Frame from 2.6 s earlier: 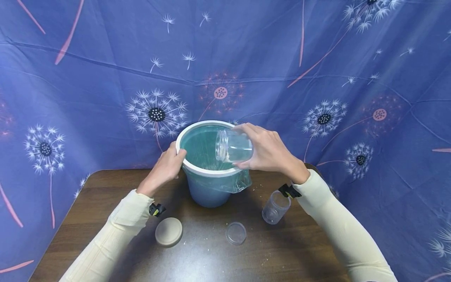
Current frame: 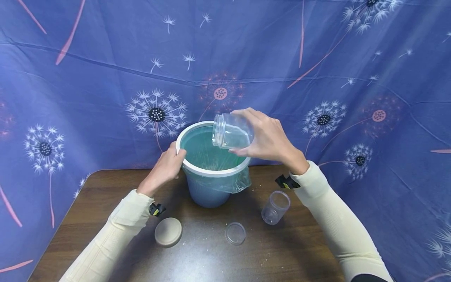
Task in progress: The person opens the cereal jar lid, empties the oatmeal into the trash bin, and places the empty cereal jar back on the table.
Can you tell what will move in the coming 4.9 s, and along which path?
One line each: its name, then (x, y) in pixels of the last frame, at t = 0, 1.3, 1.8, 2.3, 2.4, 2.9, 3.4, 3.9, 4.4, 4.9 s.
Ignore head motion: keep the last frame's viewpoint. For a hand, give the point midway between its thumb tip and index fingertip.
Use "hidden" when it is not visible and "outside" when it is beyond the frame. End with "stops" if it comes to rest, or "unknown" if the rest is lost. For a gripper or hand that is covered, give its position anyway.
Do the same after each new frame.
large clear plastic jar: (233, 132) (231, 129) (229, 141) (232, 139) (232, 139) (233, 139) (233, 137) (237, 137) (241, 140) (245, 144)
right hand: (234, 132) (233, 129) (234, 141) (236, 140) (236, 140) (236, 140) (236, 138) (240, 139) (245, 141) (249, 144)

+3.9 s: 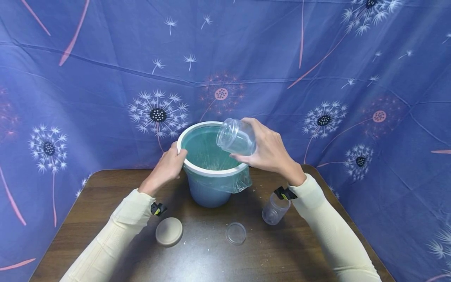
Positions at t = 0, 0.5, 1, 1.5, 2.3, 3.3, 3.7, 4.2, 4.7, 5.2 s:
large clear plastic jar: (237, 137) (241, 140) (245, 144) (247, 153) (244, 174) (229, 207) (221, 217) (217, 220) (212, 221) (206, 223)
right hand: (240, 139) (246, 141) (249, 144) (249, 152) (244, 174) (226, 208) (218, 218) (214, 221) (209, 223) (204, 226)

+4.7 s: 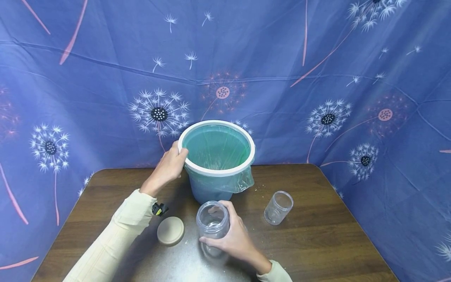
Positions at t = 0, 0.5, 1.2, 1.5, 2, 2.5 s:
left hand: (186, 147) (186, 147) (186, 146) (185, 145) (180, 144) (173, 189)
right hand: (210, 224) (205, 226) (204, 223) (206, 223) (216, 225) (239, 233)

